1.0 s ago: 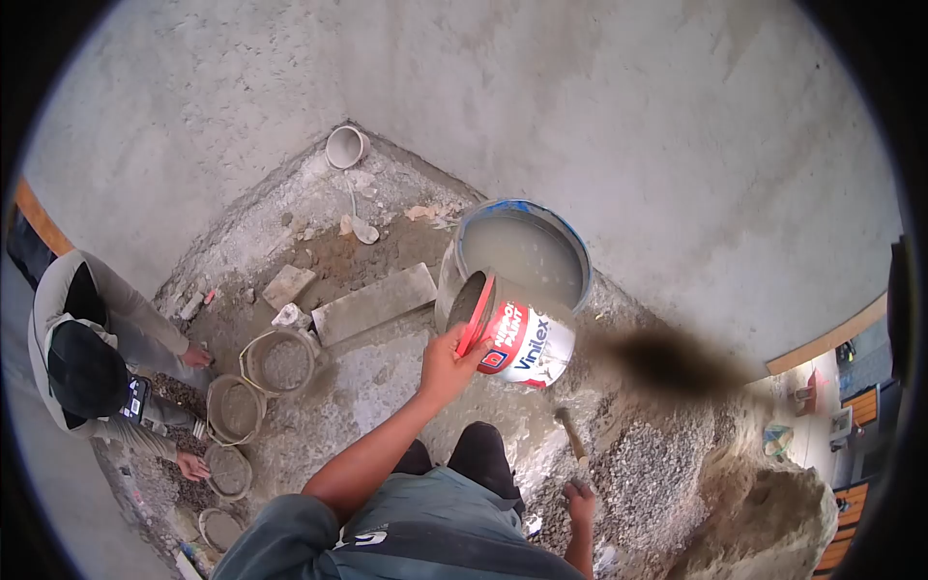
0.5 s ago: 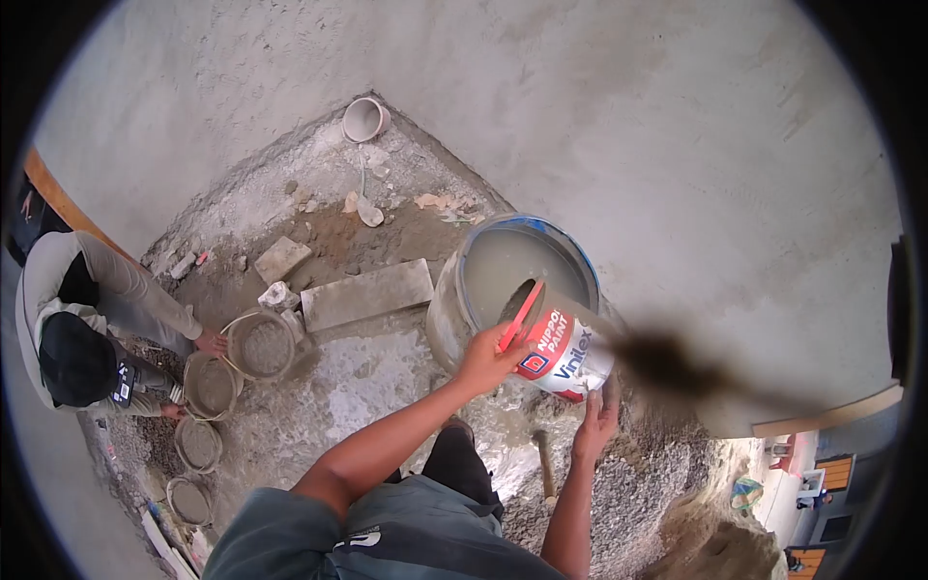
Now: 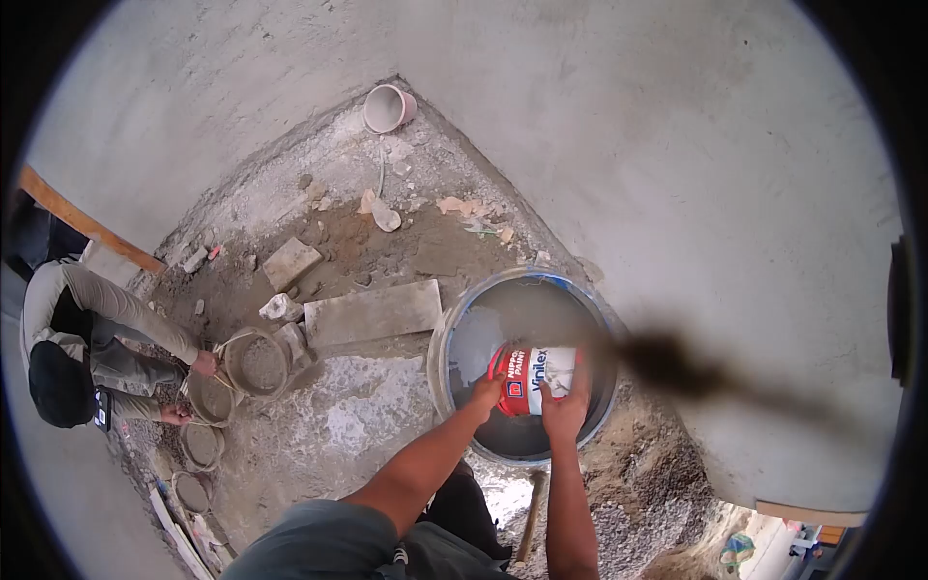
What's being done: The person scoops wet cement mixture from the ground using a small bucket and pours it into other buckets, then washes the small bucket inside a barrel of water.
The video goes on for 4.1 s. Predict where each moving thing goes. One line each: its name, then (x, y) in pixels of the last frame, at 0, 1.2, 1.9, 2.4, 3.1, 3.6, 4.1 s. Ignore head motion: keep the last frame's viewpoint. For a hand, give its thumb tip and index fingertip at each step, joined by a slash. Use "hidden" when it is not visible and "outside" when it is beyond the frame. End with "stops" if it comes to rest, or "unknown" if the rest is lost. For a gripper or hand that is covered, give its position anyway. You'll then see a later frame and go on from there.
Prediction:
small red and white Vinilex paint bucket: (536, 380) (501, 371) (509, 388) (523, 390) (507, 394) (531, 394) (574, 354)
left hand: (503, 371)/(506, 375) (495, 389)/(484, 384) (490, 374)/(482, 363) (504, 402)/(498, 400) (506, 395)/(506, 387) (513, 415)/(506, 405) (533, 393)/(533, 385)
right hand: (547, 386)/(583, 358) (522, 385)/(540, 388) (532, 388)/(543, 390) (559, 390)/(566, 386) (543, 393)/(539, 402) (557, 394)/(571, 396) (556, 386)/(573, 384)

